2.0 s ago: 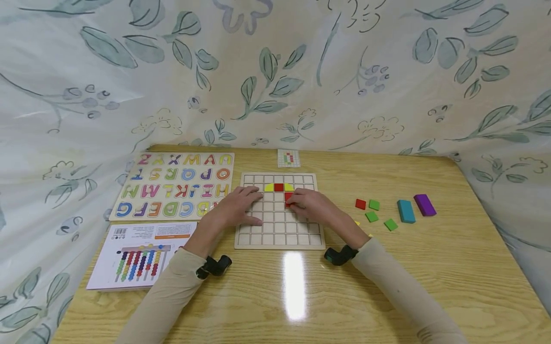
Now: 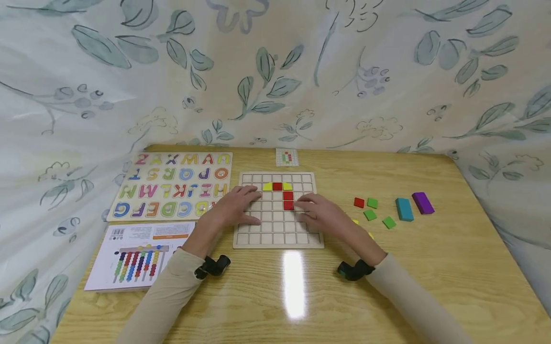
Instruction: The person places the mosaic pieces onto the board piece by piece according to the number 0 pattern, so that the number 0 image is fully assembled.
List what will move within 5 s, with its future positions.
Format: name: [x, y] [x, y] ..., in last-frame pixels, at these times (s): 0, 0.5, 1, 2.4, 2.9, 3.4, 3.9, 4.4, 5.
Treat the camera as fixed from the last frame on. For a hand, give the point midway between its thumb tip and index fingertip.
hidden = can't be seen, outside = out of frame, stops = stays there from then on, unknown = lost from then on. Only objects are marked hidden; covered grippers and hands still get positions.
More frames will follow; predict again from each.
red square tile: [359, 203] [359, 203] [359, 203] [359, 202] [358, 202] [357, 202] [355, 203] [333, 205] [304, 208]
right hand: [300, 211] [358, 201] [361, 202] [359, 203] [357, 203] [355, 202] [352, 203] [349, 203] [308, 214]

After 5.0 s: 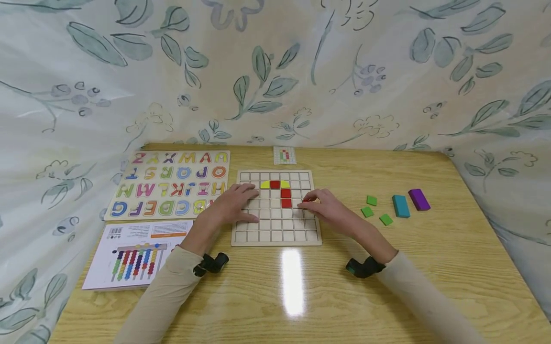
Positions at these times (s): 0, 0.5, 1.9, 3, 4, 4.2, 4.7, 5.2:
red square tile: [301, 205] [286, 214] stops
right hand: [305, 211] [285, 218] [285, 215] [286, 218] [361, 230] [364, 232] [366, 237] [369, 241]

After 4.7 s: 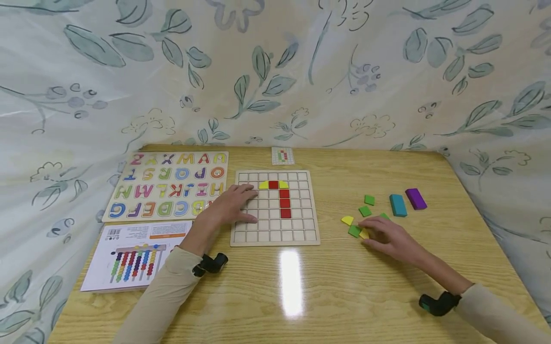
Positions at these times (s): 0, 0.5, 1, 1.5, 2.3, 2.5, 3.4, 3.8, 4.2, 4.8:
yellow quarter-circle tile: [364, 234] [364, 235] [364, 237] [365, 236] [362, 233] [363, 233] [360, 230] [299, 225] [285, 222] hidden
right hand: [365, 235] [367, 239] [367, 241] [368, 239] [367, 240] [368, 240] [362, 238] [303, 236] [287, 232] [285, 228]

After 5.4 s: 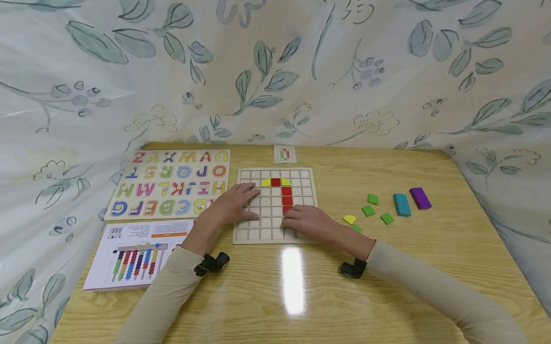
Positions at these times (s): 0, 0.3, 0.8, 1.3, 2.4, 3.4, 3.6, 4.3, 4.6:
right hand: [288, 228] [290, 228] [290, 231] [305, 221] [377, 200] [386, 219] [386, 219] [384, 221] [384, 224]

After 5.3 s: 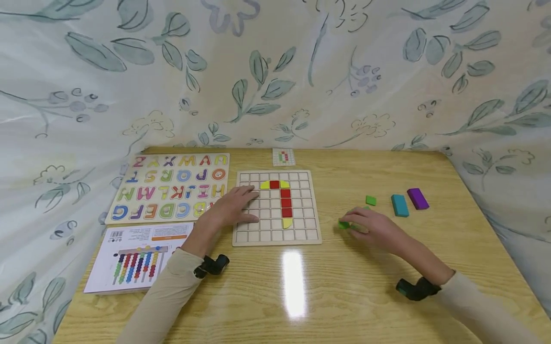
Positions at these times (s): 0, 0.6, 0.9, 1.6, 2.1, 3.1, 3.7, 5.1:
green square tile: [345, 225] [278, 223] stops
right hand: [347, 228] [280, 224] stops

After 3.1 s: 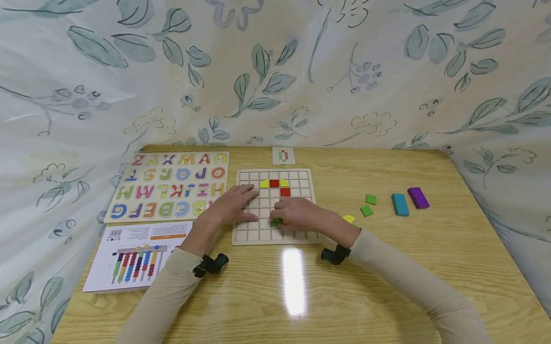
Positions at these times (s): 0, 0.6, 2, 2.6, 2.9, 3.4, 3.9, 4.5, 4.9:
right hand: [277, 226] [277, 225] [279, 227] [280, 226] [308, 218] [345, 224] stops

